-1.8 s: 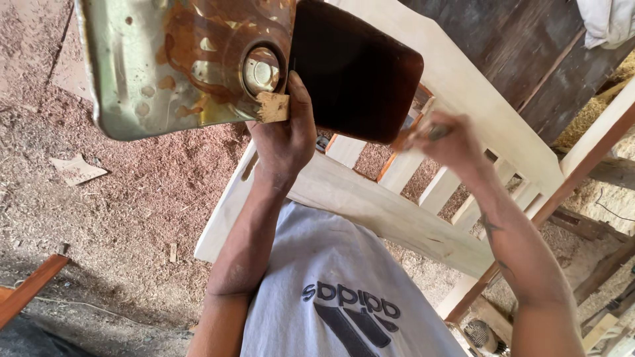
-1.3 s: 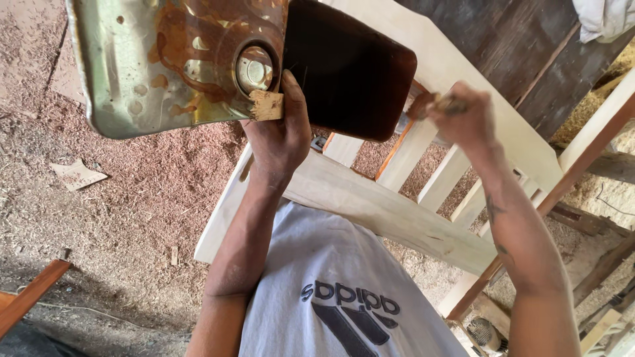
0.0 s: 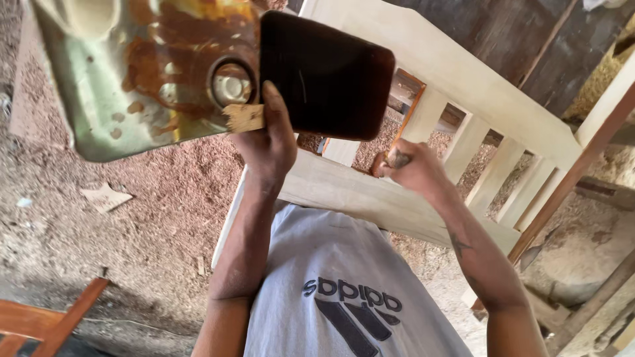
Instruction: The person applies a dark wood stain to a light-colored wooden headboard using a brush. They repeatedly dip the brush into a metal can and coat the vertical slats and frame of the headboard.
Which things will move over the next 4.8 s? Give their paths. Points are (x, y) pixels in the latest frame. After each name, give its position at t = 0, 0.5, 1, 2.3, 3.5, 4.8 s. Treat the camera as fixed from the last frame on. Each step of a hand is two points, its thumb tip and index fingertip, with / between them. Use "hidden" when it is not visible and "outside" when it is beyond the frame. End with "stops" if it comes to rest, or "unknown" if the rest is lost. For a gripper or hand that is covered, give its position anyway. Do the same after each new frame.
metal stain can with open lid: (308, 77) (264, 49) (251, 41) (243, 29) (218, 11) (216, 7)
paintbrush: (389, 162) (466, 164) (437, 148) (417, 148) (418, 135) (407, 164)
left hand: (274, 91)/(281, 104) (235, 74)/(214, 43) (215, 54)/(173, 29) (203, 39)/(160, 12) (167, 13)/outside (145, 4)/outside
right hand: (387, 165)/(400, 160) (464, 164)/(469, 160) (431, 146)/(438, 142) (411, 145)/(415, 144) (412, 136)/(413, 137) (403, 170)/(400, 168)

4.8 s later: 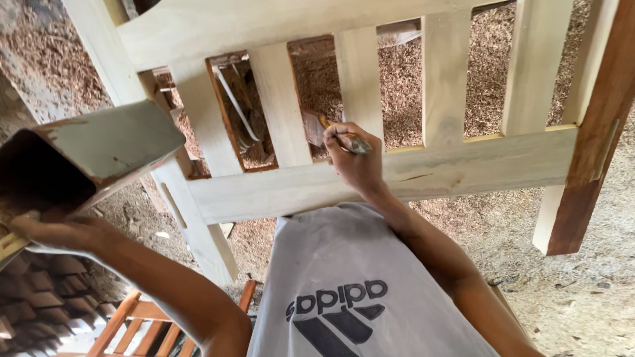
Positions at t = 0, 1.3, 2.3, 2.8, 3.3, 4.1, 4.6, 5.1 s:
metal stain can with open lid: (74, 164) (109, 161) (112, 157) (148, 167) (150, 170) (158, 170) (155, 166) (157, 164)
paintbrush: (332, 134) (317, 121) (332, 129) (340, 132) (337, 129) (342, 116) (341, 98) (322, 79)
left hand: (13, 223)/(26, 205) (74, 220)/(80, 215) (80, 203)/(90, 203) (99, 192)/(111, 195) (98, 202)/(115, 206) (111, 202)/(125, 203) (108, 205)/(113, 204) (110, 201)/(114, 200)
right hand: (329, 145)/(326, 144) (315, 126)/(323, 129) (330, 141)/(334, 134) (337, 140)/(340, 126) (336, 139)/(338, 129) (337, 108)/(348, 102) (346, 111)/(351, 104) (317, 89)/(323, 80)

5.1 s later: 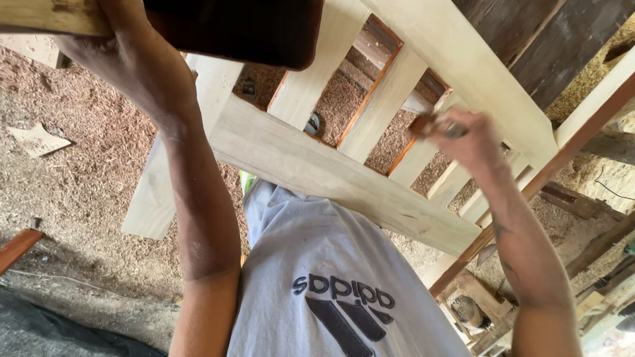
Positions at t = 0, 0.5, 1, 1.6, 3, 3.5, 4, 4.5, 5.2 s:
metal stain can with open lid: (228, 28) (237, 17) (231, 6) outside (316, 140) (330, 186) (340, 192) (343, 158) (408, 101)
paintbrush: (435, 127) (444, 113) (453, 100) (443, 95) hidden (398, 270) (441, 275) (435, 166) (431, 153)
left hand: outside outside outside outside (295, 180)/(296, 181) (304, 209)/(306, 207) (306, 204)/(306, 204) (333, 186)/(309, 157) (385, 103)/(385, 115)
right hand: (425, 128)/(431, 127) (444, 105)/(456, 110) (452, 91)/(467, 101) (432, 95)/(450, 106) (336, 171)/(327, 153) (380, 272)/(397, 268) (437, 281)/(454, 284) (435, 165)/(432, 167) (426, 149)/(435, 151)

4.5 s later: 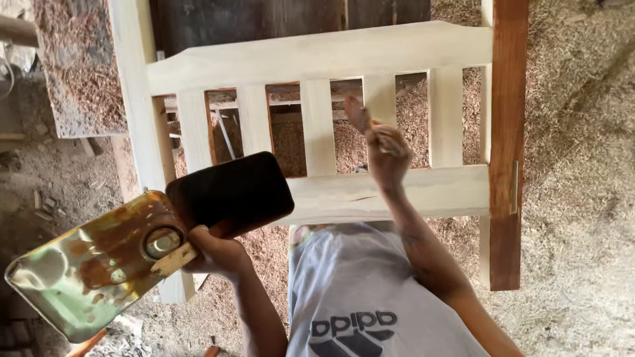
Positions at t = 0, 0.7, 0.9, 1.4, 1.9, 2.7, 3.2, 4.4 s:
metal stain can with open lid: (213, 198) (214, 137) (215, 133) (217, 131) (212, 129) (215, 131) (223, 131) (176, 136)
paintbrush: (373, 127) (360, 121) (379, 119) (370, 122) (373, 113) (367, 116) (373, 109) (345, 142)
left hand: (201, 221)/(181, 214) (188, 156)/(189, 162) (189, 148)/(188, 155) (191, 143)/(192, 154) (186, 141)/(185, 149) (188, 144)/(186, 151) (197, 141)/(189, 147) (135, 136)/(112, 134)
right hand: (372, 126)/(372, 130) (355, 122)/(358, 118) (372, 126)/(378, 122) (363, 127)/(369, 123) (366, 124)/(371, 121) (361, 118)/(368, 114) (365, 118)/(370, 115) (343, 145)/(344, 144)

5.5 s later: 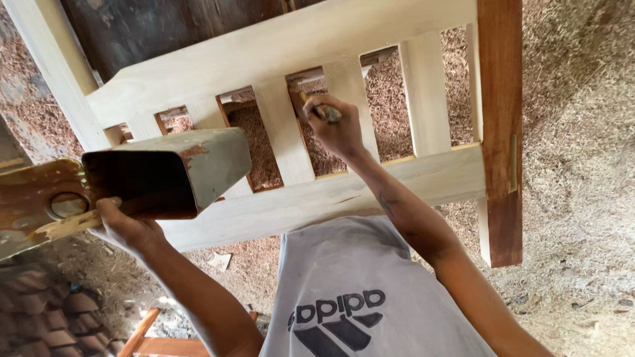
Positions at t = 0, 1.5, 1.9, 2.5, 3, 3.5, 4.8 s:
metal stain can with open lid: (154, 178) (155, 181) (151, 191) (158, 200) (167, 197) (171, 194) (175, 189)
paintbrush: (316, 107) (326, 157) (319, 149) (319, 150) (310, 149) (300, 148) (334, 139)
left hand: (114, 200)/(92, 200) (110, 206)/(90, 203) (108, 216)/(98, 216) (121, 227)/(111, 228) (130, 225)/(123, 228) (135, 222)/(125, 225) (130, 193)/(113, 199)
right hand: (311, 113)/(307, 115) (319, 152)/(318, 153) (310, 149)/(314, 150) (311, 148)/(316, 151) (309, 149)/(317, 156) (294, 143)/(305, 151) (334, 137)/(330, 143)

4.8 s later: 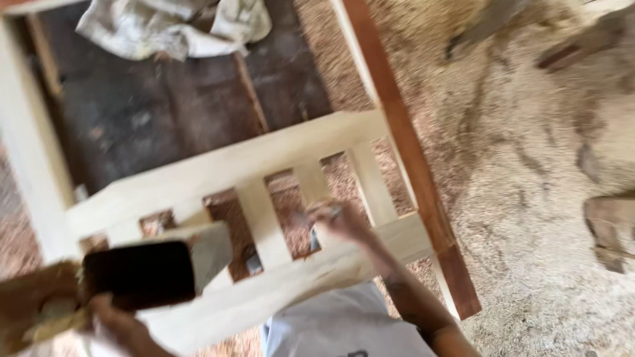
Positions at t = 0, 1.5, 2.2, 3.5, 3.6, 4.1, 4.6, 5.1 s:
metal stain can with open lid: (149, 270) (166, 244) (155, 250) (152, 248) (151, 249) (150, 248) (155, 243) (169, 252)
paintbrush: (313, 215) (296, 196) (269, 161) (269, 165) (287, 189) (305, 197) (298, 198) (264, 247)
left hand: (103, 271)/(72, 282) (140, 262)/(141, 259) (130, 266)/(131, 259) (132, 263)/(141, 268) (131, 264)/(139, 268) (134, 265)/(142, 271) (137, 259)/(145, 270) (158, 270)/(154, 274)
right hand: (313, 213)/(309, 219) (297, 200)/(303, 195) (268, 164)/(275, 168) (276, 168)/(275, 170) (281, 175)/(281, 174) (297, 196)/(303, 191) (293, 196)/(299, 193) (260, 246)/(259, 230)

